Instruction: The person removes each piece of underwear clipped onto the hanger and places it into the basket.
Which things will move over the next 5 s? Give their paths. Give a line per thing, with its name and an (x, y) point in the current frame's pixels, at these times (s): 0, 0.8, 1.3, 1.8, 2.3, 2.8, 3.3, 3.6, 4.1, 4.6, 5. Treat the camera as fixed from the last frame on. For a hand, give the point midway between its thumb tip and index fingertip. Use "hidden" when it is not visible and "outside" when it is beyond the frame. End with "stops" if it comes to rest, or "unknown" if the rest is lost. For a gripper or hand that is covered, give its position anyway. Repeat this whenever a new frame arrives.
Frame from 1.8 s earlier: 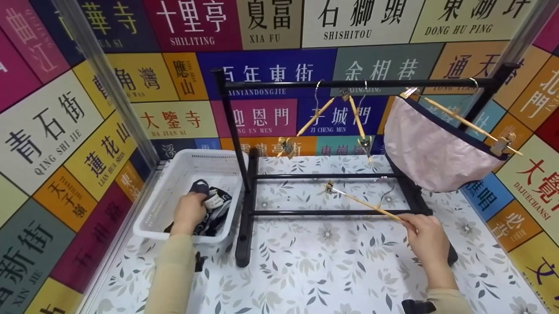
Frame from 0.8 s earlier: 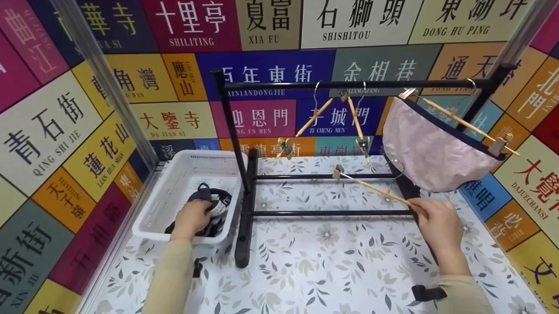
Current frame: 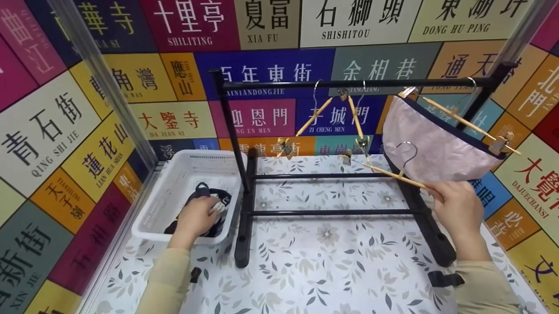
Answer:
dark navy underwear: (199, 195) (194, 209) stops
wooden clip hanger: (399, 177) (410, 155) (417, 140) (424, 125) (422, 112) (414, 113) (407, 119) (411, 116) stops
left hand: (226, 201) (249, 209) (263, 214) (272, 222) (285, 226) (296, 230) (310, 230) (316, 230) (325, 222) (329, 220) (334, 220)
right hand: (432, 182) (444, 159) (450, 144) (460, 131) (460, 117) (445, 120) (439, 126) (440, 126) (447, 127) (483, 117) (485, 122)

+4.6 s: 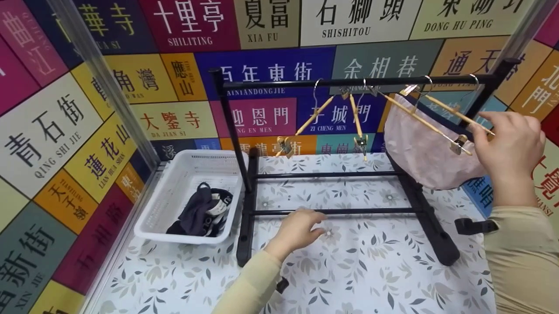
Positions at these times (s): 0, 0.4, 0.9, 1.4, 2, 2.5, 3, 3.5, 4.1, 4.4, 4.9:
wooden clip hanger: (460, 115) (460, 115) (461, 115) (459, 116) (463, 117) (440, 147) (411, 175) (393, 185) (372, 196) (367, 198) (361, 198)
pink underwear with dark trim: (435, 147) (435, 147) (437, 147) (434, 148) (435, 149) (419, 175) (396, 195) (382, 203) (368, 213) (364, 213) (356, 213)
left hand: (331, 219) (336, 219) (343, 220) (351, 217) (358, 207) (354, 198) (338, 188) (333, 179) (328, 179) (327, 184) (317, 186)
right hand: (486, 114) (487, 119) (487, 127) (495, 129) (501, 132) (473, 161) (444, 184) (428, 192) (412, 196) (407, 195) (396, 195)

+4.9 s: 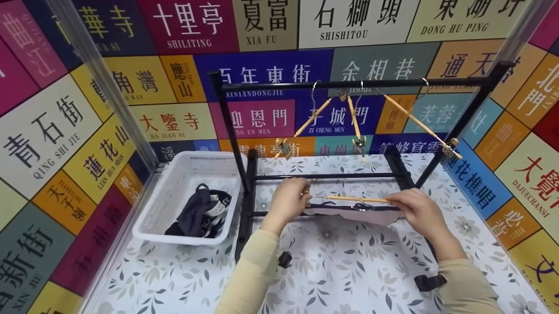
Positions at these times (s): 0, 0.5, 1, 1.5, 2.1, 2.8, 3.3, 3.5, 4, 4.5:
wooden clip hanger: (358, 199) (351, 200) (339, 206) (333, 213) (332, 218) (331, 219) stops
pink underwear with dark trim: (354, 214) (345, 214) (335, 217) (328, 218) (325, 219) (323, 219) (323, 219) (323, 219) (320, 221) (315, 231)
left hand: (315, 187) (308, 189) (296, 196) (290, 203) (288, 209) (286, 211) stops
right hand: (394, 196) (385, 198) (374, 203) (366, 208) (361, 213) (359, 214) stops

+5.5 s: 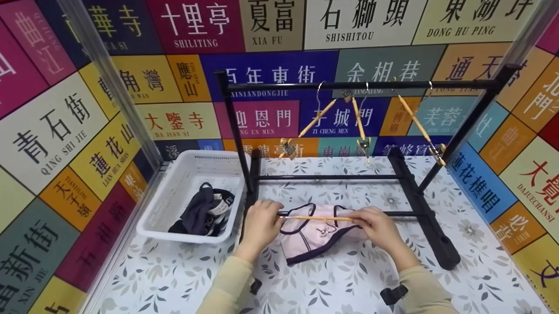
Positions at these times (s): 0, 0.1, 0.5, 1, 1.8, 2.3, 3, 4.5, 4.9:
wooden clip hanger: (326, 218) (325, 218) (322, 218) (320, 220) (318, 221) (317, 221) (315, 223) stops
left hand: (289, 208) (291, 208) (300, 209) (302, 213) (298, 214) (297, 215) (296, 216) stops

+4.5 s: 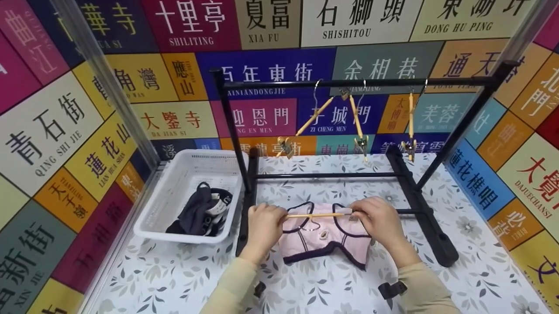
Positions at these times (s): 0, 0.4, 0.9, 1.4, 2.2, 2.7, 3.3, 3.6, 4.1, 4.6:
wooden clip hanger: (310, 215) (310, 219) (309, 220) (309, 222) (314, 225) (316, 225) (323, 224) (327, 222) (337, 217) (345, 216)
left hand: (292, 211) (291, 214) (289, 215) (290, 217) (295, 220) (298, 219) (302, 215) (305, 217) (315, 226) (323, 231)
right hand: (355, 205) (354, 210) (355, 212) (355, 213) (350, 219) (351, 219) (358, 220) (362, 221) (371, 220) (377, 222)

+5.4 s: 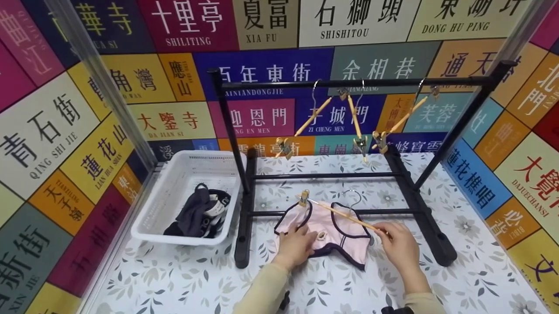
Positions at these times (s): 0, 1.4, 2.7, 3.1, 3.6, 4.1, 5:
wooden clip hanger: (348, 217) (347, 219) (358, 218) (361, 216) (369, 215) (379, 209) (395, 204)
pink underwear with dark trim: (324, 234) (328, 235) (314, 235) (286, 228) (270, 214) (236, 193) (195, 191)
left hand: (321, 237) (314, 242) (296, 217) (277, 199) (255, 182) (219, 164) (175, 165)
right hand: (380, 224) (379, 226) (389, 226) (393, 225) (400, 224) (411, 220) (428, 216)

